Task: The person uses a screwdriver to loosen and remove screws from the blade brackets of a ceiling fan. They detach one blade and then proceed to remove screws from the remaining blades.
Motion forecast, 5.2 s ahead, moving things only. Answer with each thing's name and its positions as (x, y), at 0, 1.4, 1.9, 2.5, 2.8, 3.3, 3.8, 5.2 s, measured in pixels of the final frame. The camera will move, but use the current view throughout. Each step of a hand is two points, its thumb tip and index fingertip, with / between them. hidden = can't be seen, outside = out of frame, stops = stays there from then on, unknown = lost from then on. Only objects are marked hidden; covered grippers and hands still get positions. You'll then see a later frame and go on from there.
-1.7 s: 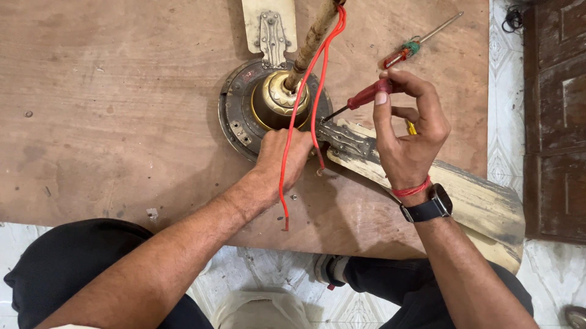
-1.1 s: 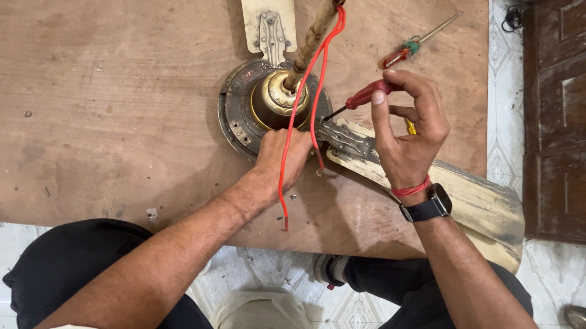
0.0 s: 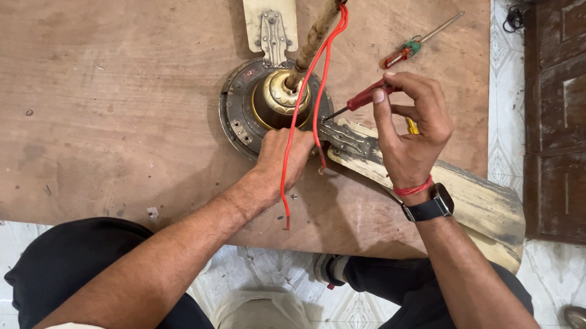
right hand: (378, 92)/(388, 80) (376, 90)/(386, 80) (377, 91)/(388, 75) (385, 90)/(396, 68) (380, 90)/(390, 71) (381, 91)/(389, 76) stops

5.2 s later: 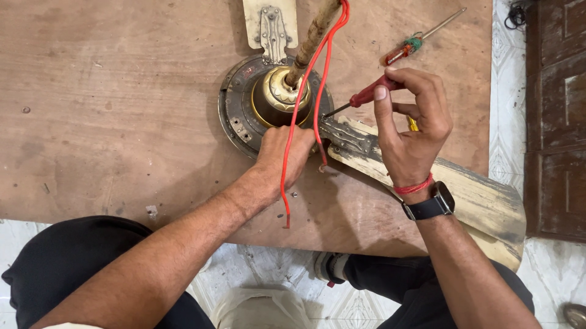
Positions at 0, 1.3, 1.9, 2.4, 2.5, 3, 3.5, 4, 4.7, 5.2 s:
red-handled screwdriver: (364, 95) (363, 93) (364, 96) (365, 96) (364, 96) (365, 95) (366, 93) (373, 90) (347, 127) (344, 123)
right hand: (380, 87)/(388, 75) (381, 89)/(393, 70) (385, 87)/(394, 70) (386, 89)/(393, 73) (387, 89)/(392, 72) (386, 89)/(392, 73) (383, 87)/(394, 69) (390, 86)/(414, 64) (336, 122)/(332, 110) (333, 121)/(332, 107)

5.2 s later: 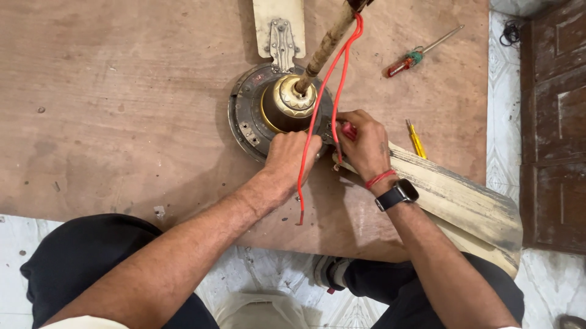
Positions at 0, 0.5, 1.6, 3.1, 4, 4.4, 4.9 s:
red-handled screwdriver: (348, 131) (331, 171) (332, 174) (365, 115) (363, 115) (358, 122) (358, 121)
left hand: (308, 154)/(308, 152) (311, 158)/(310, 153) (311, 168)/(306, 158) (300, 159)/(299, 156) (299, 157)/(300, 156) (299, 163)/(299, 159) (301, 165)/(298, 157)
right hand: (338, 128)/(337, 115) (320, 183)/(334, 177) (313, 188)/(325, 176) (378, 107)/(375, 90) (374, 111)/(365, 93) (357, 120)/(357, 101) (364, 116)/(355, 101)

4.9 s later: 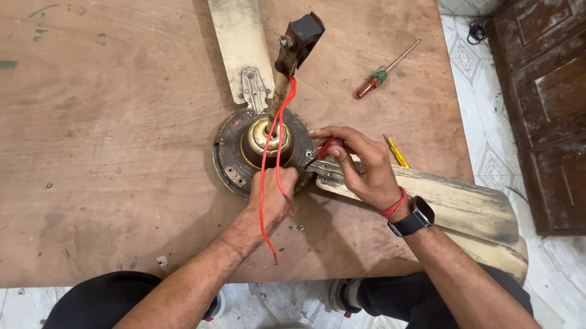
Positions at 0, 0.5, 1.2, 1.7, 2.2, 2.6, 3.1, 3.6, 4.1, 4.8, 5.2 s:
right hand: (328, 146)/(317, 134) (337, 135)/(333, 125) (340, 138)/(333, 121) (337, 138)/(337, 121) (331, 144)/(333, 122) (333, 142)/(337, 123) (333, 144)/(335, 125) (323, 152)/(328, 136) (327, 154)/(325, 136) (333, 148)/(331, 134) (335, 149)/(335, 133)

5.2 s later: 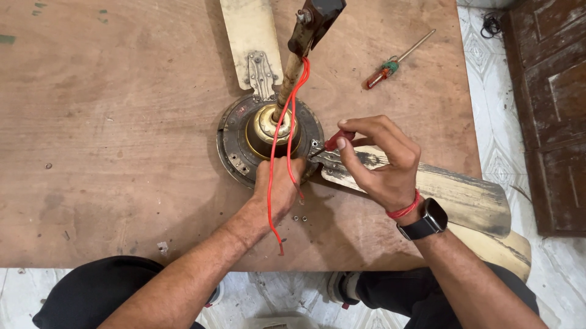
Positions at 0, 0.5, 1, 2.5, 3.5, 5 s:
left hand: (299, 174)/(298, 174) (298, 170)/(306, 151) stops

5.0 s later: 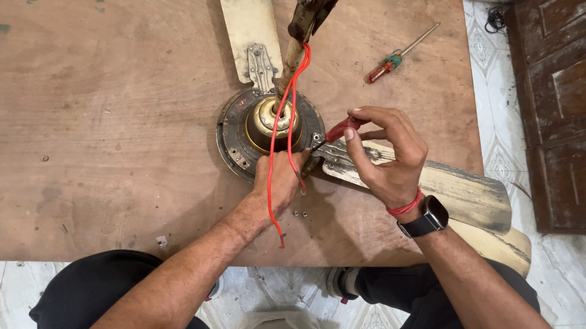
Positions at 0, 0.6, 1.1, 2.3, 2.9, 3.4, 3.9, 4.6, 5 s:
red-handled screwdriver: (335, 133) (335, 134) (335, 134) (338, 131) (346, 138) (352, 138) stops
left hand: (302, 166)/(306, 147) (300, 166)/(306, 147) (299, 164)/(305, 146) (300, 164)/(306, 150) (288, 174)/(308, 152) (292, 172)/(304, 155) (290, 99)/(268, 77) (292, 100)/(286, 95) (289, 107)/(285, 104)
right hand: (351, 128)/(356, 111) (352, 125)/(355, 111) (354, 124)/(354, 113) (348, 126)/(354, 110) (359, 125)/(364, 111) (363, 133)/(374, 109) (366, 131)/(379, 107) (360, 135)/(373, 111) (361, 135)/(374, 111)

